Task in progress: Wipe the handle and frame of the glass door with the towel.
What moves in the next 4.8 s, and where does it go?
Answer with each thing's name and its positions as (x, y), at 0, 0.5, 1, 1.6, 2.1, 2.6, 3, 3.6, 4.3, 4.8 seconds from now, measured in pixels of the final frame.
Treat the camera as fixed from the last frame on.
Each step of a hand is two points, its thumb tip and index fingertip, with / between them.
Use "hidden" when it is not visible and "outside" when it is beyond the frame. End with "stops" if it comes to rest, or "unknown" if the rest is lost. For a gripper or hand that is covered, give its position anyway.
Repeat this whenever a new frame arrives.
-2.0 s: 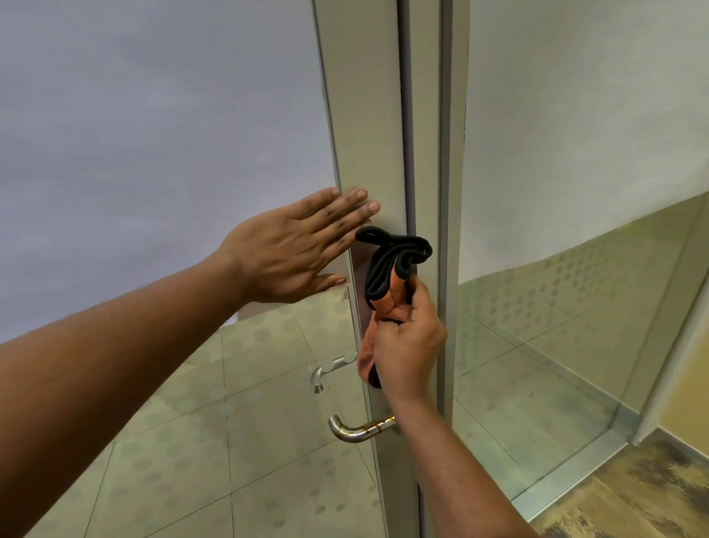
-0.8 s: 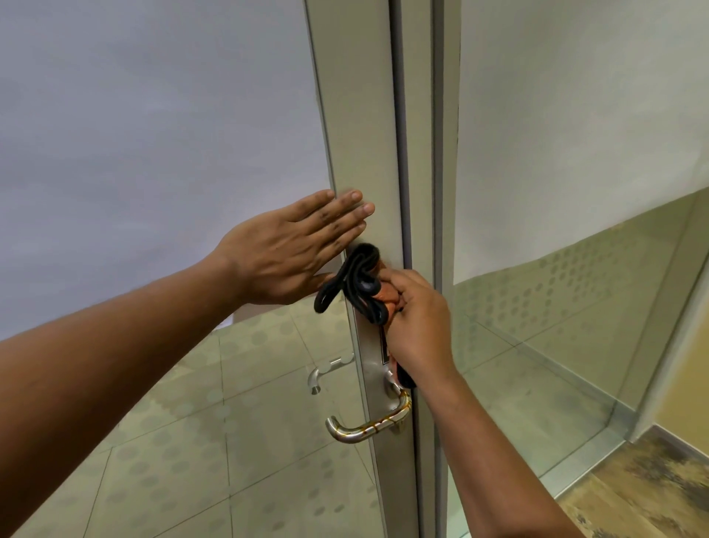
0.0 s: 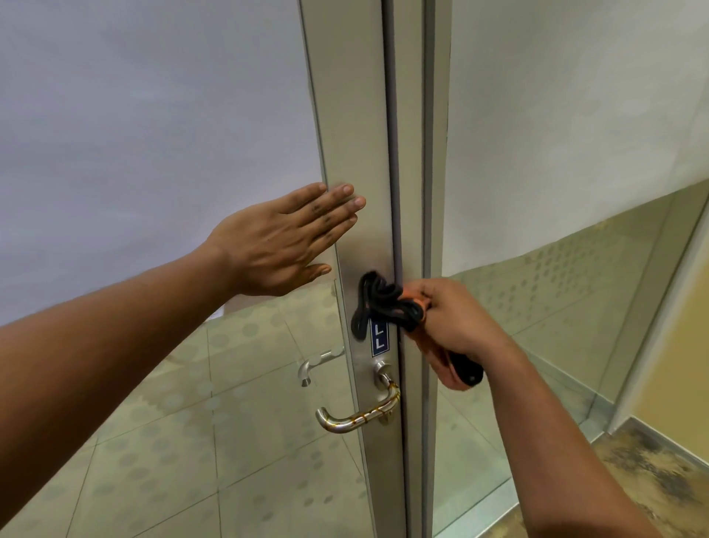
orange towel with black trim: (410, 316) (388, 323) (421, 346) (394, 387) (412, 411) (406, 428) (429, 402) (417, 405) (397, 432) (388, 442)
right hand: (411, 313)/(392, 318) (380, 315)/(365, 317) (416, 332)/(393, 333) (395, 376)/(370, 376) (401, 382)/(398, 400) (394, 399)/(386, 412) (426, 385)/(409, 378) (404, 382)/(392, 381) (394, 403)/(392, 396) (389, 415)/(389, 410)

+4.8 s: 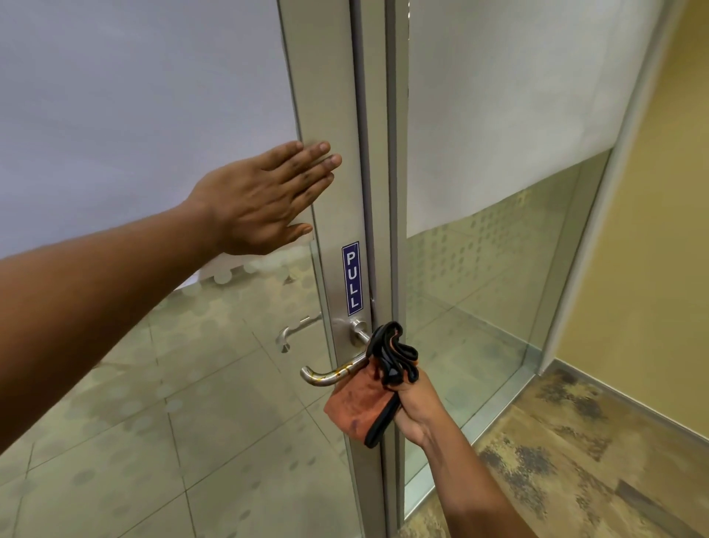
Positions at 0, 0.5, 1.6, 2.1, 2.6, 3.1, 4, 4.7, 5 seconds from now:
orange towel with black trim: (371, 386) (363, 410) (350, 365) (318, 390) (305, 375) (329, 416) (297, 395) (338, 406) (330, 372)
right hand: (371, 362)/(369, 360) (362, 381)/(356, 379) (370, 355)/(353, 345) (347, 387)/(322, 370) (314, 357)/(293, 350) (332, 397)/(314, 398) (311, 378)/(278, 385) (342, 382)/(318, 393) (342, 356)/(322, 364)

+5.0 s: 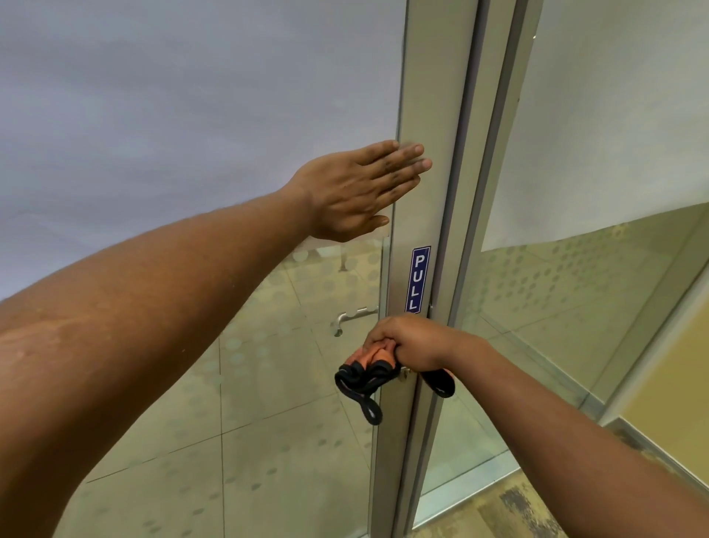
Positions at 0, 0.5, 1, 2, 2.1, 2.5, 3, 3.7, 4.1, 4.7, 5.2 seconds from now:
orange towel with black trim: (377, 366) (362, 396) (406, 377) (392, 365) (381, 368) (349, 377) (302, 405) (346, 351) (304, 406) (333, 393) (371, 395)
right hand: (391, 354)/(371, 357) (372, 381)/(349, 376) (427, 366)/(392, 357) (403, 350)/(415, 342) (391, 352)/(408, 343) (360, 363)/(376, 349) (311, 375)/(319, 357) (351, 352)/(352, 318) (322, 419)/(298, 380) (340, 402)/(314, 376) (385, 419)/(357, 389)

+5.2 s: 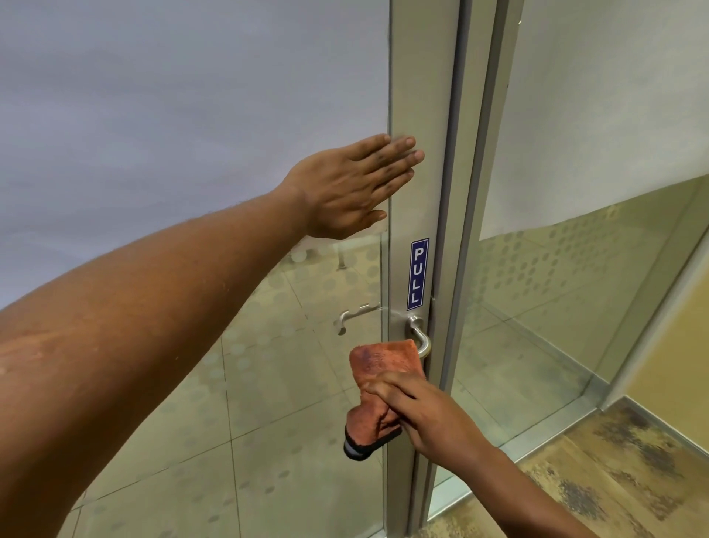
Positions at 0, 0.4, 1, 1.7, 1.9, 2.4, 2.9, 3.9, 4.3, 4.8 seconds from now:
orange towel with black trim: (379, 390) (446, 384) (436, 347) (483, 380) (459, 356) (427, 361) (470, 390) (463, 400) (481, 387) (448, 379)
right hand: (394, 414)/(365, 386) (471, 387)/(452, 353) (435, 322)/(423, 306) (467, 347)/(452, 357) (453, 325)/(436, 322) (417, 339)/(411, 346) (465, 361)/(449, 365) (453, 388)/(454, 371) (478, 345)/(487, 352) (430, 334)/(422, 319)

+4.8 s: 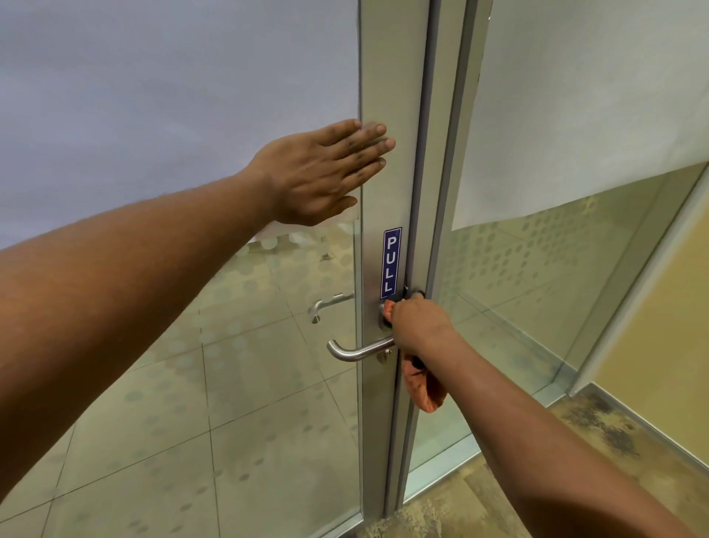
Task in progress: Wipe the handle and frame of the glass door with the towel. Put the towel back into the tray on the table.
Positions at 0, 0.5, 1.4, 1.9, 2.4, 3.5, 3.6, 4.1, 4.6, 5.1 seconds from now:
orange towel with black trim: (419, 366) (385, 402) (392, 411) (401, 388) (364, 383) (369, 357) (386, 371) (626, 493) outside hidden
left hand: (359, 199)/(389, 152) (359, 198)/(389, 153) (358, 198)/(389, 153) (358, 197)/(389, 150) (357, 198)/(388, 150) (382, 241)/(399, 170) (396, 256)/(400, 180) (550, 385)/(502, 308) outside unknown
right hand: (402, 322)/(396, 307) (376, 353)/(364, 340) (388, 364)/(362, 340) (384, 331)/(384, 330) (347, 338)/(350, 339) (397, 338)/(390, 312) (418, 339)/(406, 324) (696, 459)/(653, 447) unknown

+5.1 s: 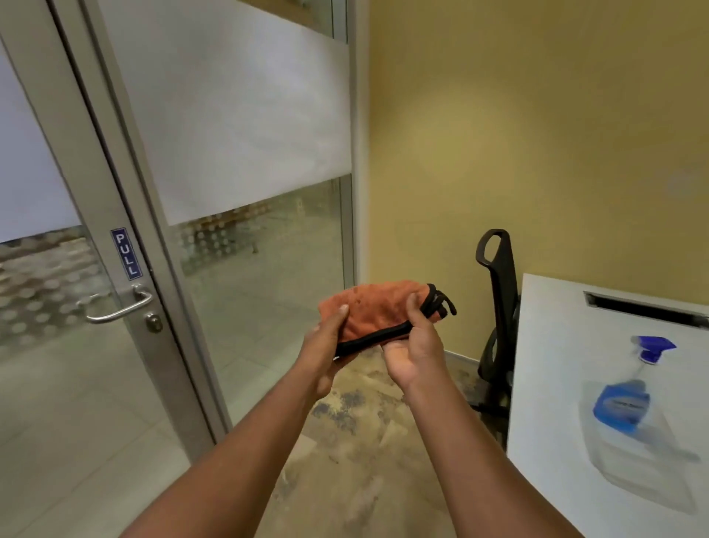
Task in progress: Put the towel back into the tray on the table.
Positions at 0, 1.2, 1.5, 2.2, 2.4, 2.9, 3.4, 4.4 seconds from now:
orange towel with black trim: (379, 315) (656, 410) (682, 399) (633, 385) (634, 390) (645, 403) (641, 425) (628, 440)
left hand: (349, 308)/(355, 321) (593, 374)/(591, 380) (658, 376)/(643, 388) (632, 367)/(623, 365) (636, 370)/(630, 369) (646, 384)/(645, 382) (641, 412)/(629, 406) (623, 455)/(631, 432)
right hand: (400, 295)/(393, 292) outside (701, 394)/outside (697, 377)/(685, 365) (677, 382)/(683, 381) (670, 409)/(666, 417) (670, 435)/(677, 441) (634, 450)/(629, 430)

